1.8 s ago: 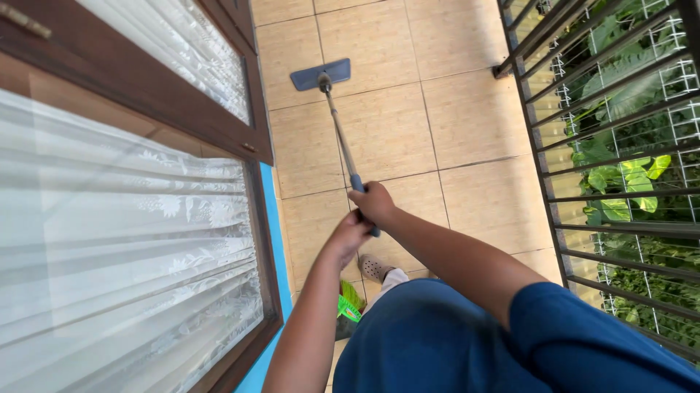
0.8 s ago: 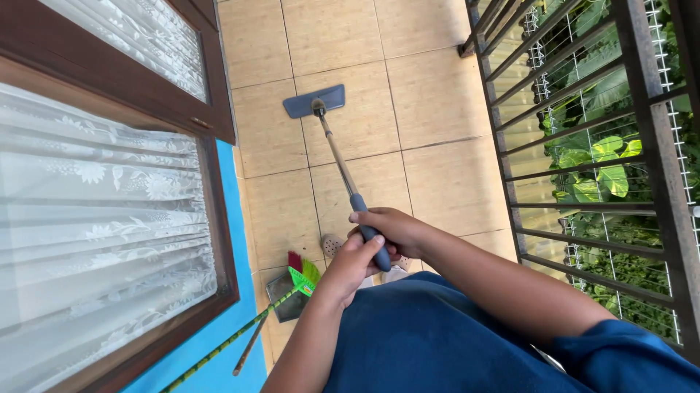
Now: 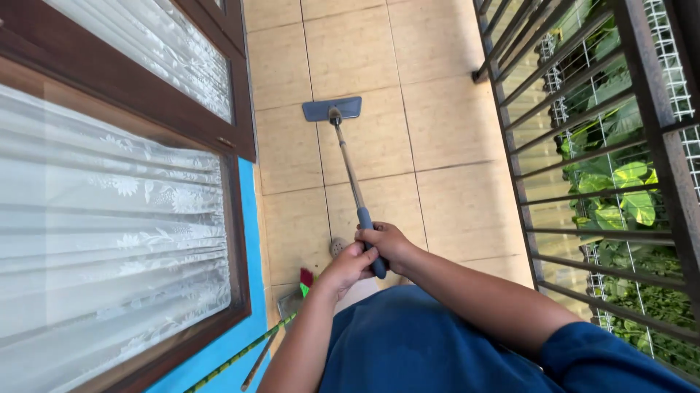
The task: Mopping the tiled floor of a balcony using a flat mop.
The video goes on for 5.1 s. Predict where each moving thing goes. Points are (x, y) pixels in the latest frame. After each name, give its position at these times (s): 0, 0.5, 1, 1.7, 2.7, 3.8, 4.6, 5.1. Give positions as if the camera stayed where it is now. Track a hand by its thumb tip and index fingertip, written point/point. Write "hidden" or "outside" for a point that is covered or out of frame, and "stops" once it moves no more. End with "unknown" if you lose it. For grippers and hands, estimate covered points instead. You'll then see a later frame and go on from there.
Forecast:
flat mop with blue-grey head and metal handle: (351, 175) (344, 110) (388, 160) (417, 188) (415, 97) (426, 161) (418, 108) (433, 197)
left hand: (380, 245)/(378, 240) (361, 153)/(366, 157) (407, 232)/(410, 232) (441, 276)/(441, 261) (427, 144)/(426, 146) (438, 242)/(438, 227) (430, 156)/(425, 160) (458, 285)/(459, 277)
right hand: (354, 235)/(355, 235) (344, 148)/(347, 154) (387, 218)/(389, 225) (415, 249)/(416, 246) (407, 128)/(407, 138) (421, 213)/(418, 213) (408, 145)/(414, 143) (436, 260)/(427, 242)

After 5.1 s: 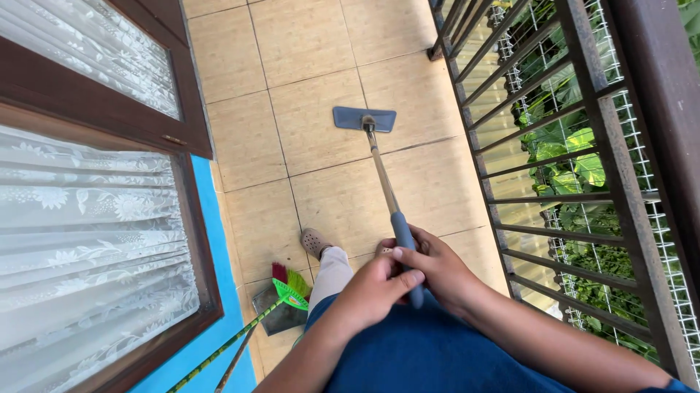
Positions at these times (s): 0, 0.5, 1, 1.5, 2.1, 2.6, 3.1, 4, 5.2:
flat mop with blue-grey head and metal handle: (386, 187) (389, 203) (382, 131) (369, 68) (395, 153) (407, 208) (404, 150) (406, 44) (423, 141)
left hand: (420, 273)/(422, 264) (416, 287)/(410, 285) (396, 199)/(394, 200) (382, 110)/(384, 117) (410, 217)/(417, 218) (432, 276)/(433, 272) (415, 217)/(416, 215) (407, 70)/(413, 90) (438, 217)/(442, 223)
right hand: (395, 251)/(387, 233) (389, 265)/(400, 235) (376, 188)/(391, 167) (365, 94)/(375, 79) (400, 198)/(399, 181) (420, 254)/(412, 237) (408, 199)/(404, 187) (404, 69)/(400, 61) (428, 202)/(423, 190)

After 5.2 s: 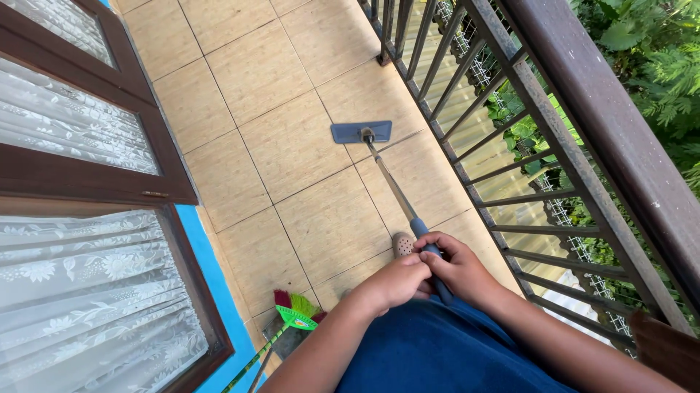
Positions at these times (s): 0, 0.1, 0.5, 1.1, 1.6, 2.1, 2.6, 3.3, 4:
flat mop with blue-grey head and metal handle: (400, 198) (396, 179) (354, 74) (366, 84) (414, 178) (405, 114) (399, 69) (427, 209) (429, 203)
left hand: (435, 271)/(442, 271) (424, 247)/(431, 246) (367, 115)/(373, 114) (383, 112)/(388, 120) (446, 237)/(449, 236) (417, 169)/(423, 166) (402, 111)/(408, 116) (465, 276)/(458, 269) (478, 271)/(470, 270)
right hand: (422, 253)/(414, 242) (412, 231)/(406, 221) (354, 108)/(351, 103) (376, 110)/(370, 106) (437, 216)/(426, 208) (411, 154)/(407, 149) (396, 102)/(392, 98) (438, 257)/(441, 229) (451, 260)/(444, 229)

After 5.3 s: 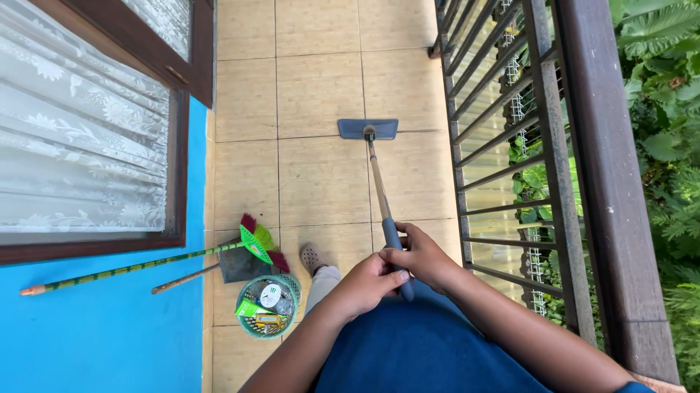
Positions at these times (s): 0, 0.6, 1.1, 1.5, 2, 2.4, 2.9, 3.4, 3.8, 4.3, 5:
flat mop with blue-grey head and metal handle: (382, 196) (360, 87) (351, 138) (333, 205) (300, 183) (267, 125) (275, 162) (310, 210) (280, 184) (235, 118) (244, 189)
left hand: (411, 273)/(402, 258) (385, 133)/(384, 142) (393, 194)/(384, 193) (394, 270)/(390, 258) (354, 240)/(350, 234) (302, 155)/(305, 155) (320, 199)/(322, 199) (372, 256)/(368, 239) (329, 228)/(326, 226) (259, 143)/(267, 147) (288, 219)/(298, 228)
right hand: (381, 254)/(396, 228) (366, 120)/(373, 112) (365, 186)/(370, 172) (365, 257)/(355, 241) (326, 228)/(329, 206) (275, 148)/(284, 142) (290, 192)/(300, 179) (346, 249)/(337, 232) (303, 223)/(309, 205) (239, 137)/(252, 129) (265, 223)/(274, 208)

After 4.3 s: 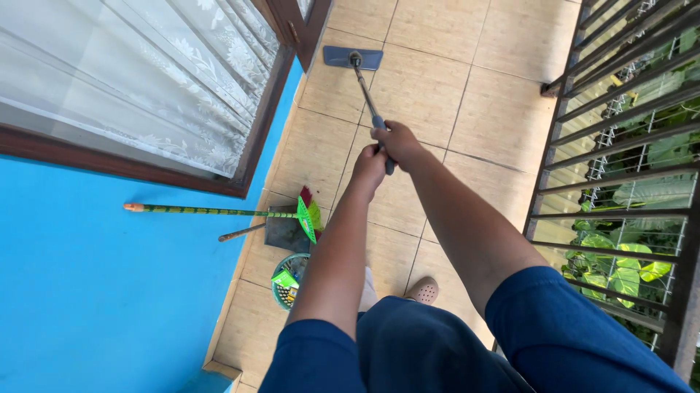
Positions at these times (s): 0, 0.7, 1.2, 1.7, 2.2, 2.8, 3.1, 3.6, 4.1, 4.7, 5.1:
flat mop with blue-grey head and metal handle: (371, 105) (363, 215) (370, 276) (340, 207) (315, 250) (330, 180) (340, 138) (357, 271) (363, 302) (384, 142) (378, 204)
left hand: (386, 146)/(389, 150) (401, 277)/(407, 290) (411, 363)/(420, 361) (366, 263)/(370, 260) (348, 329)/(358, 321) (339, 237)/(345, 245) (355, 177)/(365, 189) (384, 364)/(386, 346) outside (402, 186)/(400, 189) (394, 278)/(392, 271)
right hand: (368, 131)/(381, 121) (371, 263)/(378, 237) (388, 335)/(390, 303) (344, 242)/(358, 222) (328, 304)/(346, 277) (331, 218)/(349, 202) (344, 162)/(359, 153) (357, 314)/(356, 318) (361, 371)/(361, 352) (378, 164)/(380, 171) (377, 236)/(378, 241)

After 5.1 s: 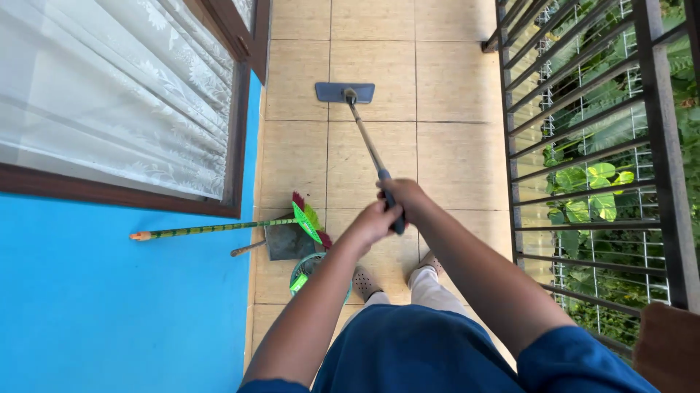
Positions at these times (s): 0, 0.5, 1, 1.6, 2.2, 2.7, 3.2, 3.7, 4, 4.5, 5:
flat mop with blue-grey head and metal handle: (372, 151) (411, 251) (402, 167) (417, 141) (445, 249) (433, 205) (434, 103) (449, 169) (468, 248) (441, 198) (467, 119)
left hand: (409, 204)/(404, 207) (448, 353)/(436, 356) (421, 234)/(413, 230) (444, 194)/(439, 194) (489, 356)/(470, 345) (462, 287)/(450, 282) (445, 148)/(439, 149) (467, 245)/(457, 244) (491, 353)/(479, 352) outside unknown
right hand: (379, 183)/(381, 190) (421, 302)/(421, 313) (404, 202)/(404, 212) (416, 167)/(418, 177) (455, 290)/(451, 290) (438, 239)/(433, 244) (432, 118)/(429, 129) (445, 200)/(443, 208) (468, 295)/(466, 299) (440, 235)/(438, 242) (459, 137)/(455, 146)

